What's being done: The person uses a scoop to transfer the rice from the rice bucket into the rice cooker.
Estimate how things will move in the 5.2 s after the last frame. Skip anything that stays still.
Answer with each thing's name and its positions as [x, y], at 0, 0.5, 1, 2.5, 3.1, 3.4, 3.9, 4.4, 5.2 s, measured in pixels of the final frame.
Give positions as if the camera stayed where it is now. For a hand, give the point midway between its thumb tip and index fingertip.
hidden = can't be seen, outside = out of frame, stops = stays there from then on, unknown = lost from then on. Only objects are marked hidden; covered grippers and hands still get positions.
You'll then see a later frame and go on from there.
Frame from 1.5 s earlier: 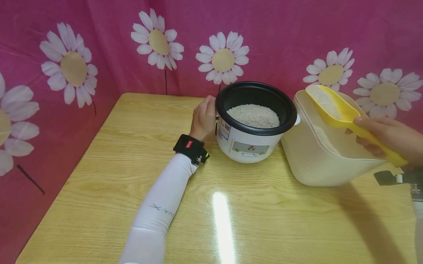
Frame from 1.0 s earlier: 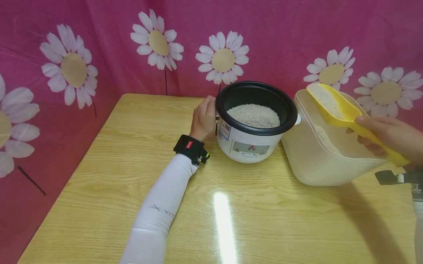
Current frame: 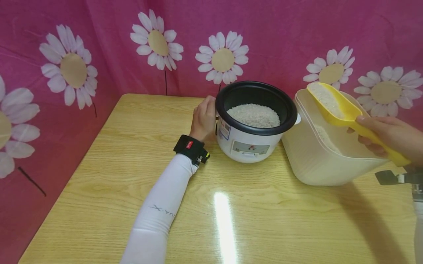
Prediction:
yellow plastic scoop: [351, 117] [351, 117] [352, 115] [315, 104] [295, 101] [288, 100] [280, 99] [283, 88] [289, 76]
right hand: [348, 126] [348, 126] [349, 125] [322, 112] [306, 112] [296, 112] [287, 108] [292, 99] [305, 90]

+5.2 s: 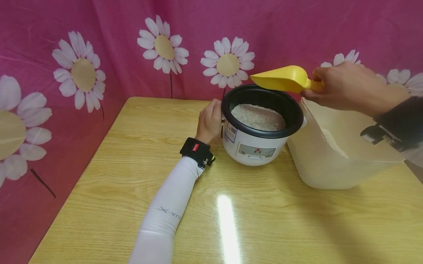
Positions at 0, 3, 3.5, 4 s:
yellow plastic scoop: [295, 80] [357, 150] [354, 150] [352, 151]
right hand: [311, 94] [360, 158] [356, 158] [354, 156]

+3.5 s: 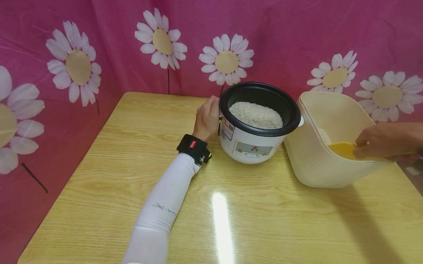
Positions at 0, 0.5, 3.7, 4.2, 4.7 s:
yellow plastic scoop: [349, 150] [347, 150] hidden hidden [369, 144]

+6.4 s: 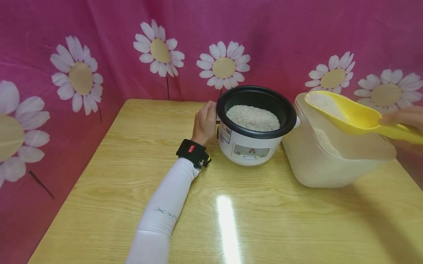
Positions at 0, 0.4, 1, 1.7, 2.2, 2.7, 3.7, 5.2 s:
yellow plastic scoop: [366, 120] [343, 110] [310, 100] [293, 101] [288, 103] [286, 102] [281, 92] [365, 100]
right hand: [378, 127] [352, 115] [318, 102] [298, 109] [295, 112] [295, 110] [293, 104] [365, 106]

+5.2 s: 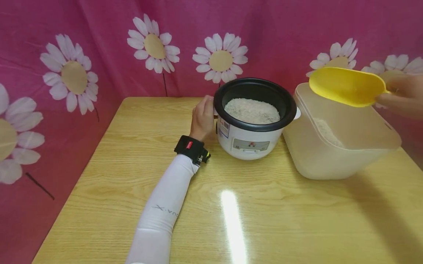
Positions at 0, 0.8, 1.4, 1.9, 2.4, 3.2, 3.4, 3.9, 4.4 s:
yellow plastic scoop: [367, 89] [346, 104] [333, 113] [331, 122] [332, 127] [340, 138] [340, 139] [336, 140] [334, 137]

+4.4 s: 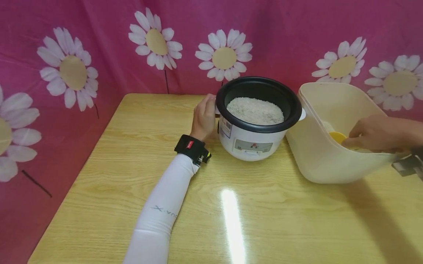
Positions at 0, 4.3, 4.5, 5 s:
yellow plastic scoop: [340, 139] [333, 101] [325, 97] [303, 96]
right hand: [341, 146] [341, 108] [335, 107] [314, 106]

